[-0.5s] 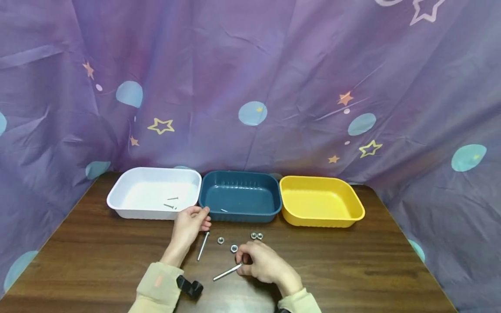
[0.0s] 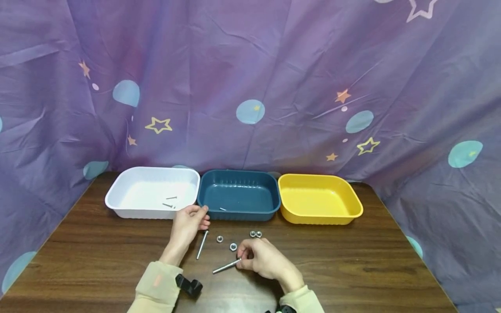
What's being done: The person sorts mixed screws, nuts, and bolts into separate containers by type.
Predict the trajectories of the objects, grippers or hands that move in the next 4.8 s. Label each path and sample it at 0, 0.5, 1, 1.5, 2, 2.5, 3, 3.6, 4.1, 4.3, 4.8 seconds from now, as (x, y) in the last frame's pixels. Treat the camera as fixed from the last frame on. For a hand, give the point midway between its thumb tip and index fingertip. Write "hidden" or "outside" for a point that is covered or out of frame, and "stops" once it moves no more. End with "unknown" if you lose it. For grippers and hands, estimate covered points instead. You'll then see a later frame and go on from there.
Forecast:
long silver bolt: (226, 266) (229, 258) (236, 251) (239, 238) (238, 225) (239, 199) (232, 188) (231, 190) (232, 195) (236, 198) (236, 198)
right hand: (246, 260) (247, 253) (252, 244) (256, 235) (256, 221) (257, 196) (248, 183) (246, 182) (246, 188) (247, 186) (251, 179)

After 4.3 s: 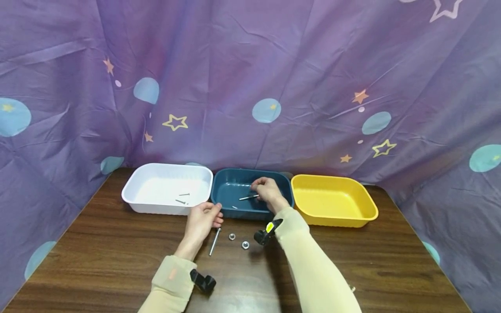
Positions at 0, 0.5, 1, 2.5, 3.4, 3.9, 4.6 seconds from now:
long silver bolt: (214, 242) (214, 242) (214, 242) (214, 242) (211, 242) (222, 235) (243, 214)
right hand: (259, 186) (264, 178) (261, 192) (228, 232) (228, 241) (238, 234) (257, 216)

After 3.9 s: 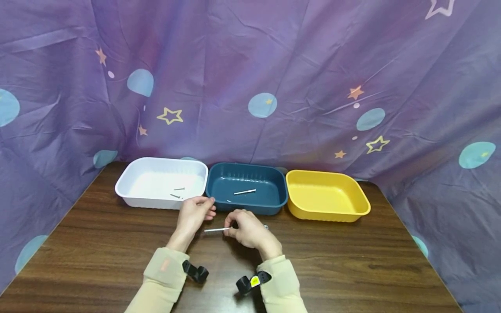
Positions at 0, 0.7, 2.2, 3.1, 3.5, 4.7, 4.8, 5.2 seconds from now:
long silver bolt: (218, 230) (238, 209) (242, 186) stops
right hand: (233, 229) (252, 211) (255, 188) (260, 192) (259, 186) (294, 188) (300, 189) (329, 188)

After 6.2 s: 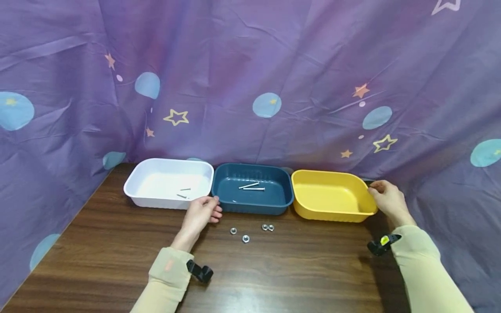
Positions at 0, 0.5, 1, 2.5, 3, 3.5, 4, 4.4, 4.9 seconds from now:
silver hex nut: (233, 230) (233, 230) (233, 230) (232, 230) (232, 231) (237, 228) (273, 217) (298, 201) (314, 192)
left hand: (227, 199) (231, 204) (231, 211) (240, 229) (239, 231) (244, 228) (281, 215) (304, 201) (315, 193)

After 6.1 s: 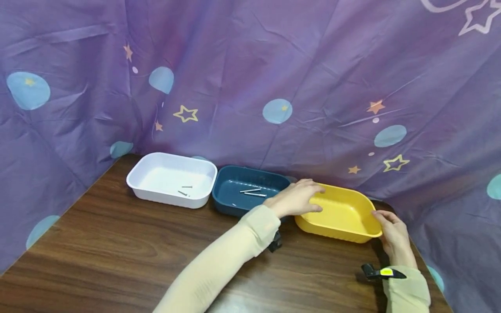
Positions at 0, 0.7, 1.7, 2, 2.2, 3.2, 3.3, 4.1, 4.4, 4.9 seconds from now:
large silver hex nut: (242, 245) (242, 245) (241, 244) (242, 245) (241, 243) (249, 240) (252, 238) (287, 221) (297, 213) (312, 204)
left hand: (328, 198) (285, 218) (250, 244) (248, 244) (247, 243) (254, 239) (257, 237) (295, 221) (304, 215) (316, 205)

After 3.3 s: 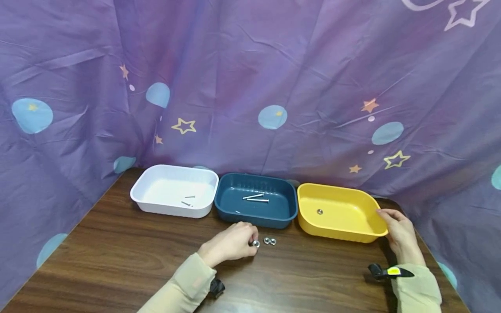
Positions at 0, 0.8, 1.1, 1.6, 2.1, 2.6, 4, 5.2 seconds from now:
large silver hex nut: (256, 243) (290, 225) (299, 216) (314, 206) (315, 206) hidden (309, 213) (309, 213)
left hand: (261, 243) (297, 224) (306, 217) (318, 207) (318, 204) (324, 206) (279, 230) (274, 241)

